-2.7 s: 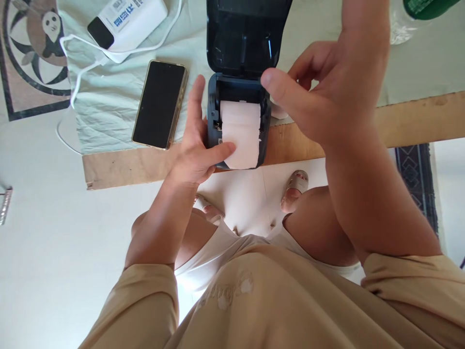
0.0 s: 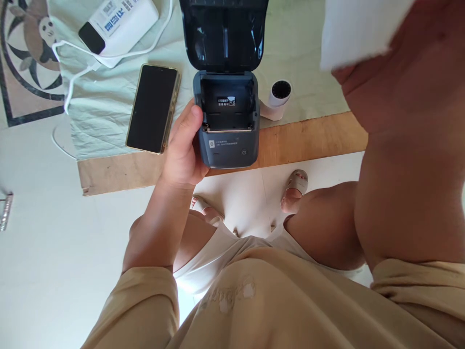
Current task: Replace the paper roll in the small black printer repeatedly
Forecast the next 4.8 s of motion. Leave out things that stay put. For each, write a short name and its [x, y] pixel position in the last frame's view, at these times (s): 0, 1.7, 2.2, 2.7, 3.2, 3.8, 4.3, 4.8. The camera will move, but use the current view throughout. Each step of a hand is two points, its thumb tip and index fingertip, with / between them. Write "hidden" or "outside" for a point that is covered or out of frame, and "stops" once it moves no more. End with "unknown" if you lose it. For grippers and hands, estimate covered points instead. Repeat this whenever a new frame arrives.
small black printer: [227, 109] [228, 120] [226, 99] [231, 104] [230, 117] [233, 116] [232, 113] [238, 107]
white paper roll with narrow core: [360, 29] [329, 69] stops
thin paper roll with wide black core: [277, 100] hidden [228, 127] [236, 131] [237, 156] [238, 153] [237, 119] [241, 122]
left hand: [188, 105]/[215, 103] [196, 104]/[220, 103] [203, 110]/[219, 104] [230, 146]/[211, 90] [217, 128]/[218, 95] [194, 96]/[224, 94] [207, 108]/[227, 98] [217, 111]/[233, 104]

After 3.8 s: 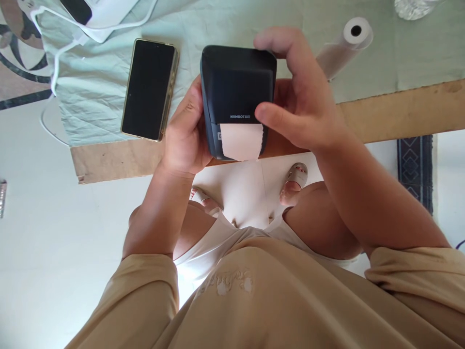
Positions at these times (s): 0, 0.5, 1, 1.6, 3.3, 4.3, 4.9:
small black printer: [238, 99] [237, 95] [243, 88] [233, 92] [237, 87] [235, 91] [233, 90]
white paper roll with narrow core: [347, 47] [347, 47] [347, 47] hidden hidden [246, 80] [236, 84]
thin paper roll with wide black core: [241, 141] [242, 102] [245, 108] [312, 47] hidden hidden [283, 86]
left hand: [194, 73]/[227, 73] [209, 87]/[231, 78] [220, 90]/[237, 85] [204, 82]/[228, 88] [215, 84]/[228, 84] [213, 86]/[225, 85] [216, 82]/[225, 81]
right hand: [252, 117]/[244, 48] [263, 47]/[266, 28] [259, 110]/[242, 81] [310, 13]/[272, 31] unknown

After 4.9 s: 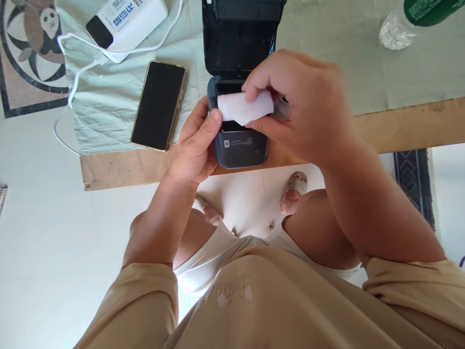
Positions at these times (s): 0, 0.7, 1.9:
white paper roll with narrow core: [243, 107] [249, 92] [247, 128]
left hand: [224, 103]/[231, 100] [218, 106]/[229, 98] [240, 144]/[229, 98]
right hand: [263, 112]/[249, 108] [268, 99]/[254, 100] [289, 45]/[262, 26]

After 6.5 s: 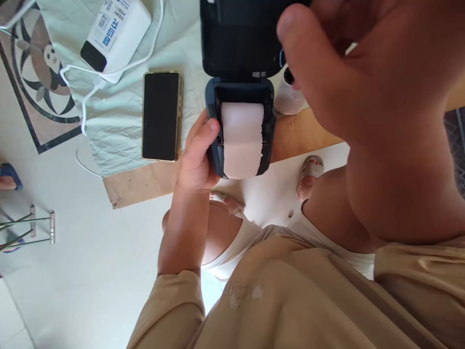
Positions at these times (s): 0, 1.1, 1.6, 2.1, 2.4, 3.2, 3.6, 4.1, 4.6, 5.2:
small black printer: [240, 102] [236, 111] [237, 109] [237, 111] [237, 112] [234, 121] [235, 109] [235, 106] [239, 121] [241, 122]
white paper roll with narrow core: [243, 128] hidden [358, 38] [362, 42] stops
thin paper roll with wide black core: [289, 94] [289, 94] [289, 94] [290, 83] [300, 62] [241, 102] [239, 116] [244, 134] [250, 157] [249, 160]
left hand: [212, 109]/[229, 115] [202, 111]/[229, 108] [206, 107]/[229, 119] [197, 108]/[231, 102] [197, 109]/[231, 104] [206, 113]/[228, 112] [196, 105]/[224, 107] [236, 137]/[221, 99] [238, 144]/[221, 99] [227, 120]/[230, 103]

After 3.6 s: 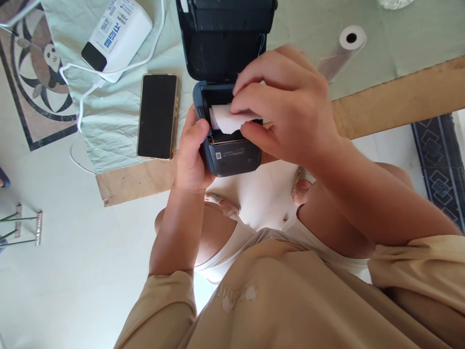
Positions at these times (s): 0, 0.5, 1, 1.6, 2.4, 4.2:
small black printer: [227, 111] [228, 108] [231, 122] [233, 123] [234, 122] [231, 116]
thin paper roll with wide black core: [231, 117] [235, 134] [240, 155] [240, 159] [241, 153] [303, 53]
left hand: [190, 105]/[218, 110] [228, 137]/[216, 102] [230, 144]/[216, 102] [219, 120]/[224, 106] [196, 104]/[225, 101] [197, 108]/[221, 105]
right hand: [246, 110]/[236, 120] [269, 97]/[255, 51] [253, 113]/[241, 97] [247, 141]/[233, 86] [249, 128]/[240, 73] [274, 80]/[268, 50]

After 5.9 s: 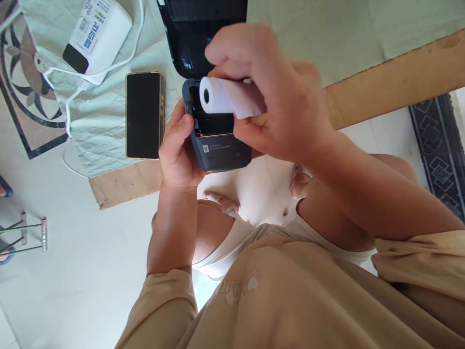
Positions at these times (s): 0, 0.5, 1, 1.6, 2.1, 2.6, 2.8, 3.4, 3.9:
small black printer: [217, 116] [214, 111] [217, 105] [217, 117] [219, 121] [220, 114] [218, 116] [217, 103] [221, 105]
white paper roll with narrow core: [229, 97] [213, 114] [218, 131] [223, 154] [219, 161] [221, 156] [217, 158] [219, 123] [225, 125]
left hand: [188, 105]/[206, 95] [184, 112]/[202, 108] [217, 135]/[201, 97] [219, 150]/[190, 79] [202, 124]/[208, 101] [180, 104]/[207, 87] [174, 97]/[205, 90] [183, 112]/[207, 97] [188, 112]/[210, 108]
right hand: [249, 122]/[202, 71] [232, 107]/[217, 115] [238, 93]/[222, 61] [241, 128]/[224, 118] [232, 132]/[213, 94] [237, 128]/[219, 88] [238, 139]/[213, 87] [267, 46]/[248, 52] [239, 131]/[214, 92]

